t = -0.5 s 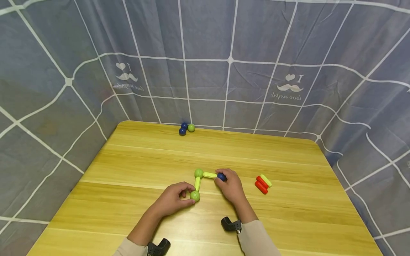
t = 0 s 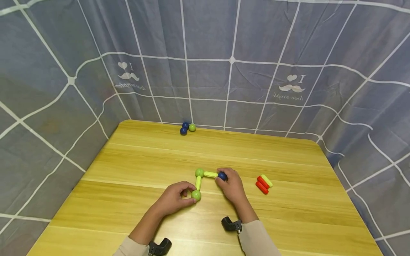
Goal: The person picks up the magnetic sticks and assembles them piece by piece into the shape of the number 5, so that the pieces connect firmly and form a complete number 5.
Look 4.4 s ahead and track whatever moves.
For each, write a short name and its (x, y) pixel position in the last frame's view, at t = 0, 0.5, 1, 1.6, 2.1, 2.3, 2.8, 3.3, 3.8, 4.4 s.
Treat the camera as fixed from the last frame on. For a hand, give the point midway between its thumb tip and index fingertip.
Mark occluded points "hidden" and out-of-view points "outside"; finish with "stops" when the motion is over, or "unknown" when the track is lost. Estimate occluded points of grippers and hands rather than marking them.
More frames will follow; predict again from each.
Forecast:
red magnetic stick: (262, 188) (262, 188) (262, 188) (260, 187) (259, 186) (260, 187) (254, 188) (247, 190) (233, 192) (218, 194)
right hand: (214, 174) (216, 172) (226, 172) (248, 181) (257, 184) (255, 185) (249, 187) (243, 191) (229, 194) (213, 195)

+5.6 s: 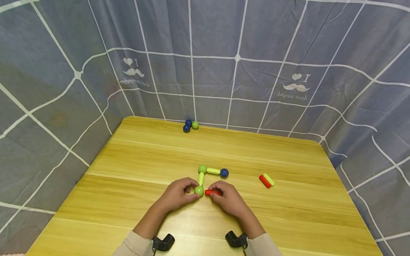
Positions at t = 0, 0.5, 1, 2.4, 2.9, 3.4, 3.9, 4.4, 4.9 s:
right hand: (207, 194) (207, 193) (208, 193) (215, 172) (215, 160) (215, 160) (214, 169) (214, 170) (218, 171)

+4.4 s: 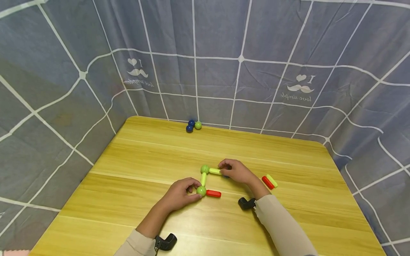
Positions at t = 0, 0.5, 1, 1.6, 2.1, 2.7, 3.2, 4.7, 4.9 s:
left hand: (199, 193) (199, 194) (199, 194) (196, 186) (188, 163) (185, 138) (187, 129) (189, 135) (189, 136)
right hand: (217, 171) (220, 171) (223, 173) stops

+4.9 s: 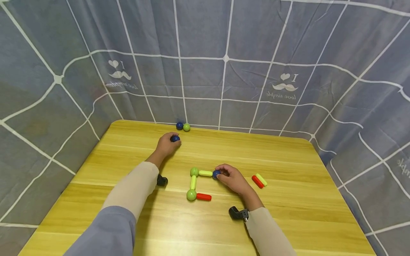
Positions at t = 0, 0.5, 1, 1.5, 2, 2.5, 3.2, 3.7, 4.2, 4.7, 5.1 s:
blue magnetic ball: (175, 139) (174, 144) (174, 154) (173, 161) (172, 169) (176, 171) (214, 193) (217, 197) stops
left hand: (177, 138) (175, 142) (175, 152) (173, 161) (173, 169) (177, 172) (214, 193) (216, 198) (212, 197) (213, 197) (209, 190)

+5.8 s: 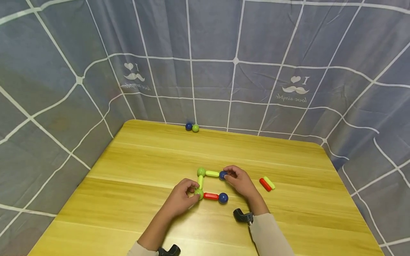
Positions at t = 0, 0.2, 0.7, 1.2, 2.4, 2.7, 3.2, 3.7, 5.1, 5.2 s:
red magnetic stick: (211, 196) (211, 196) (212, 195) (213, 194) (214, 190) stops
blue magnetic ball: (223, 198) (223, 198) (223, 197) (224, 195) (226, 191) stops
red magnetic stick: (265, 185) (265, 185) (265, 185) (265, 185) (265, 184) (263, 185) (258, 184) (257, 188) (238, 193) (236, 194)
right hand: (222, 174) (222, 174) (226, 173) (242, 175) (262, 187) (260, 187) (256, 187) (254, 190) (237, 191) (235, 191)

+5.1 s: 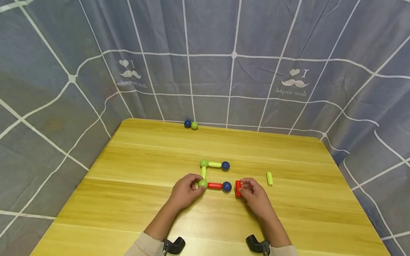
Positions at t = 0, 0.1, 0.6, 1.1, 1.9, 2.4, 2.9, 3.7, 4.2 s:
red magnetic stick: (238, 189) (237, 190) (231, 193) (228, 196) stops
right hand: (238, 187) (236, 188) (229, 191) (227, 193) (227, 194) (227, 194) (225, 185) stops

